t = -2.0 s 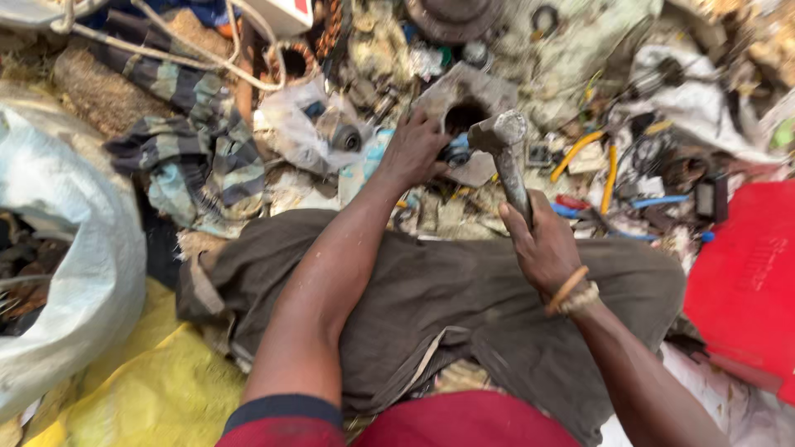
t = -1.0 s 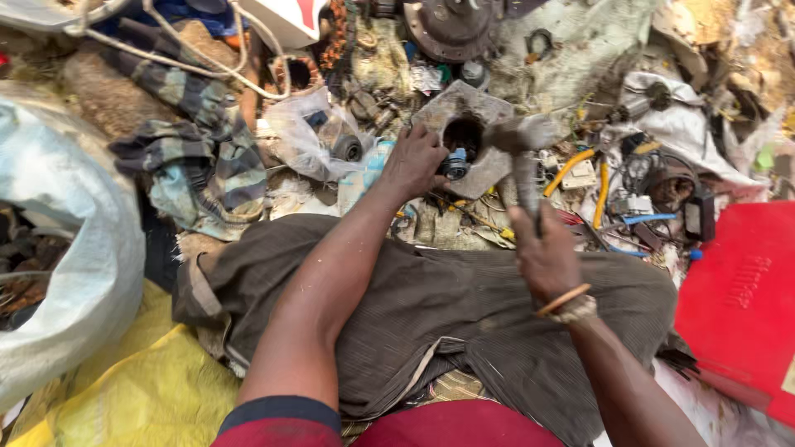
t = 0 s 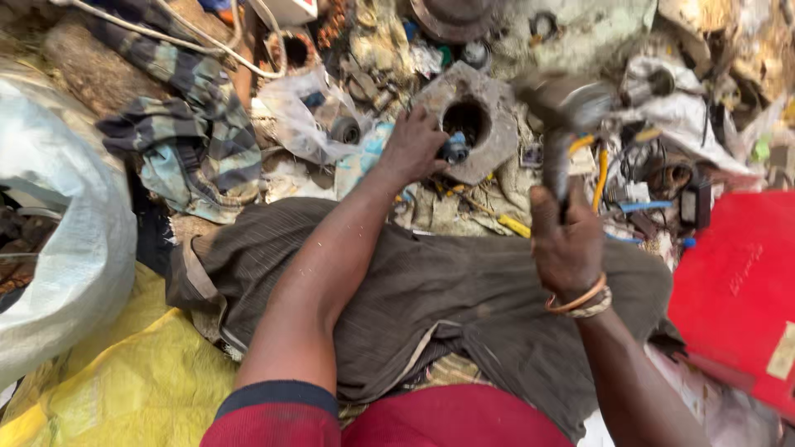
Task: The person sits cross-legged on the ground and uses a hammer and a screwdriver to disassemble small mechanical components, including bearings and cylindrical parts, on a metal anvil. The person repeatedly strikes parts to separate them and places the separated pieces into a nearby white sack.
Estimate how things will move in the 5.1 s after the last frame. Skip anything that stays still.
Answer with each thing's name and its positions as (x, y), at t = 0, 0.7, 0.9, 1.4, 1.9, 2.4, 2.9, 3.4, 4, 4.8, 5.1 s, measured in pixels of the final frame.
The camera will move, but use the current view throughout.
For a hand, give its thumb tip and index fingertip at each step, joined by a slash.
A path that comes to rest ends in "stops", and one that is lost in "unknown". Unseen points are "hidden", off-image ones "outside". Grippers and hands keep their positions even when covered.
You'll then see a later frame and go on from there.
metal-handled hammer: (558, 147) (619, 161) (525, 157) (534, 167) (545, 147) (550, 162) (479, 252) (479, 249) (483, 248) stops
left hand: (446, 174)/(444, 146) (451, 173)/(442, 145) (445, 170)/(442, 143) (444, 170)/(442, 143) (444, 174)/(442, 144) (439, 178)/(441, 140) (458, 169)/(462, 129) (471, 159)/(461, 139) (444, 170)/(452, 125) (449, 165)/(456, 132) (452, 177)/(461, 141)
right hand: (541, 201)/(546, 214) (573, 191)/(569, 174) (517, 186)/(525, 202) (525, 198)/(530, 219) (531, 176)/(534, 202) (528, 195)/(529, 219) (470, 253)/(469, 263) (471, 246)/(467, 257) (475, 246)/(472, 257) (470, 237)/(469, 248) (480, 240)/(465, 245)

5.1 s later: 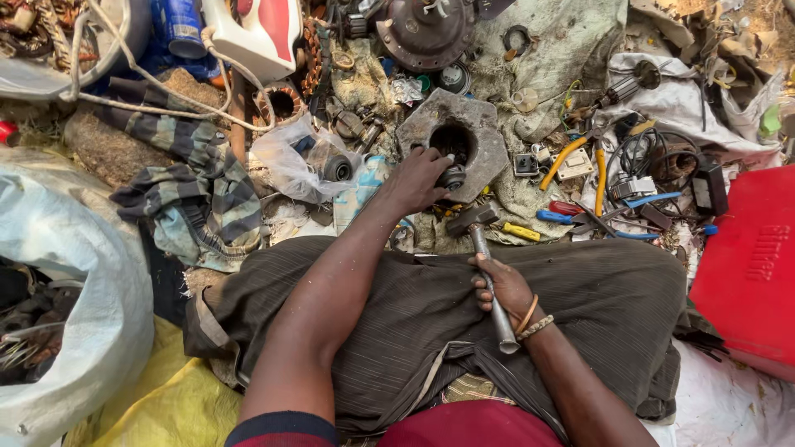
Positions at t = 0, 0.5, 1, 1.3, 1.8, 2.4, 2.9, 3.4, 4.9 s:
metal-handled hammer: (484, 258) (511, 201) (505, 194) (488, 237) (444, 183) (466, 187) (467, 175) (505, 127) (478, 172)
blue and black cylindrical component: (451, 175) (443, 167) (444, 169) (417, 147) (413, 151) (420, 150) stops
left hand: (444, 198)/(447, 162) (438, 187)/(440, 138) (439, 186)/(438, 152) (415, 166)/(406, 139) (416, 174)/(409, 143) stops
right hand: (480, 257)/(468, 263) (495, 228)/(495, 218) (498, 226)/(494, 223) (480, 249)/(478, 255) (440, 199)/(445, 204) (473, 215)/(478, 229) (473, 203)/(475, 217) (504, 177)/(500, 189) (460, 187)/(464, 198)

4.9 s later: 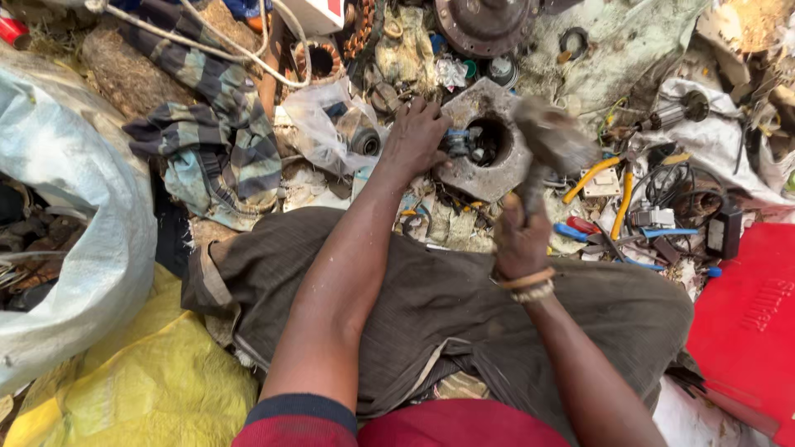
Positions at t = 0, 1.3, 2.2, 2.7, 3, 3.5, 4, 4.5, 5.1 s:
metal-handled hammer: (537, 176) (464, 307) (475, 296) stops
blue and black cylindrical component: (457, 142) (476, 114) (540, 196) (547, 184) (552, 187) (545, 200) (523, 244) (517, 238) (516, 233)
dark round metal casing piece: hidden hidden hidden hidden hidden (535, 146) (436, 70) hidden hidden
left hand: (445, 163)/(444, 126) (477, 120)/(479, 107) (557, 193)/(514, 194) (550, 163)/(541, 175) (550, 160)/(539, 182) (524, 120)/(532, 163) (423, 35)/(453, 75) outside (468, 222)/(459, 186)
right hand: (506, 186)/(503, 197) (447, 287)/(450, 270) (531, 213)/(535, 197) (540, 198)/(560, 175) (535, 199)/(559, 177) (550, 217)/(561, 170) (541, 221)/(529, 207) (554, 232)/(532, 190) (552, 235)/(531, 205)

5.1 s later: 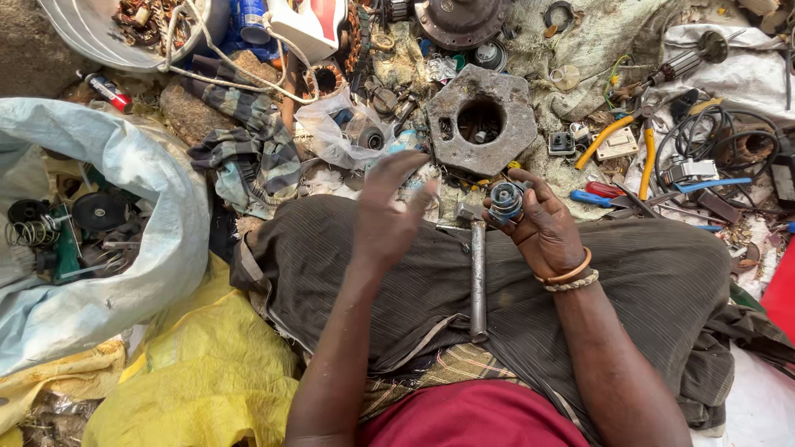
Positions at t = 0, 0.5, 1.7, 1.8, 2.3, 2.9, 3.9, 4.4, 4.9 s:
blue and black cylindrical component: (504, 201) (519, 214) (514, 212) (510, 215) (434, 159) (425, 149) (430, 158) (436, 161) (419, 161)
long yellow-handled screwdriver: (532, 212) (532, 212) (532, 212) (532, 212) (532, 212) (531, 205) (528, 191) (471, 195) (514, 225)
left hand: (436, 187)/(425, 159) (525, 228)/(520, 195) (152, 193)/(61, 190) (324, 185)/(279, 150) (452, 165)/(449, 148) (407, 129)/(434, 138) (412, 129)/(447, 148) (407, 141)/(440, 146) (402, 132)/(430, 142)
right hand: (534, 195)/(517, 174) (532, 207)/(519, 190) (542, 211)/(530, 187) (537, 210)/(518, 193) (493, 214)/(486, 208) (533, 208)/(537, 196) (563, 218)/(561, 194) (484, 233)/(494, 212) (540, 261)/(544, 235)

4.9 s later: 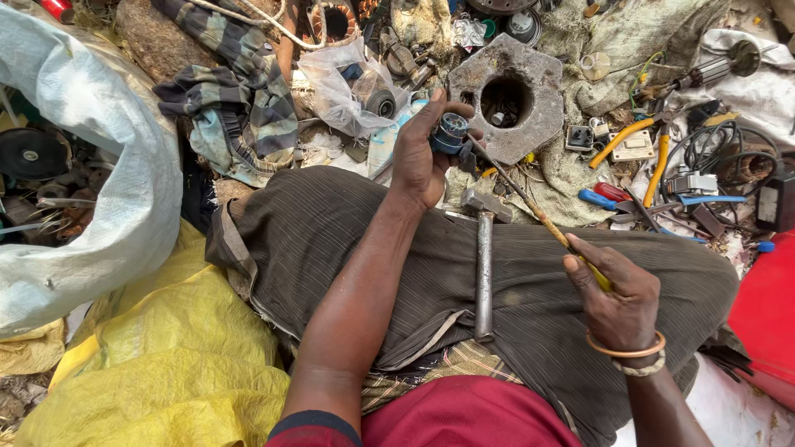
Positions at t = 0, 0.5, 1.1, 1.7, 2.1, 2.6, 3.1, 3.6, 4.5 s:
blue and black cylindrical component: (450, 133) (450, 134) (440, 136) (522, 148) (502, 135) (480, 120) (474, 120) (474, 118) (500, 120)
long yellow-handled screwdriver: (544, 220) (558, 204) (511, 225) (597, 92) (585, 134) (556, 208) (533, 202) (541, 201) (580, 146)
left hand: (437, 96)/(464, 112) (439, 96)/(457, 111) (418, 100)/(444, 104) (525, 156)/(531, 107) (496, 118)/(515, 97) (465, 100)/(484, 69) (456, 105)/(462, 71) (455, 102)/(462, 69) (490, 112)/(485, 63)
right hand: (565, 262)/(573, 235) (590, 242)/(593, 215) (526, 265)/(532, 243) (541, 159)/(575, 138) (563, 194)/(589, 180) (572, 256)/(583, 231) (546, 247)/(558, 225) (552, 245)/(562, 220) (533, 203)/(560, 194)

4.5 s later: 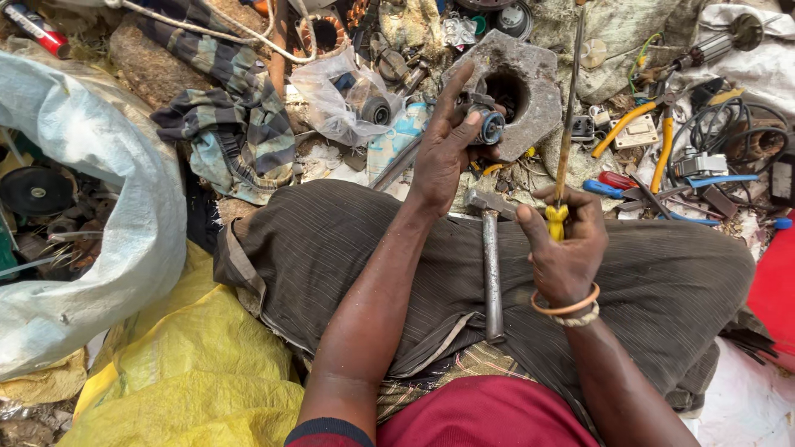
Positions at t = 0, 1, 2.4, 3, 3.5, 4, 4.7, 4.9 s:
blue and black cylindrical component: (487, 125) (498, 159) (493, 168) (498, 162) (469, 143) (478, 160) (456, 138) (468, 142)
long yellow-handled screwdriver: (565, 147) (521, 135) (581, 140) (612, 149) (562, 219) (577, 217) (537, 215) (553, 212)
left hand: (476, 119)/(468, 71) (490, 120)/(485, 145) (507, 145)/(509, 151) (524, 173)/(524, 135) (459, 118)/(472, 115) (478, 132)/(485, 136) (446, 111)/(456, 116) (457, 111)/(464, 115)
right hand: (527, 205)/(554, 194) (496, 178)/(535, 170) (499, 192)/(543, 195) (515, 189)/(559, 190) (583, 271)/(590, 239) (610, 264)/(607, 228) (572, 259)/(572, 229) (587, 259)/(588, 227)

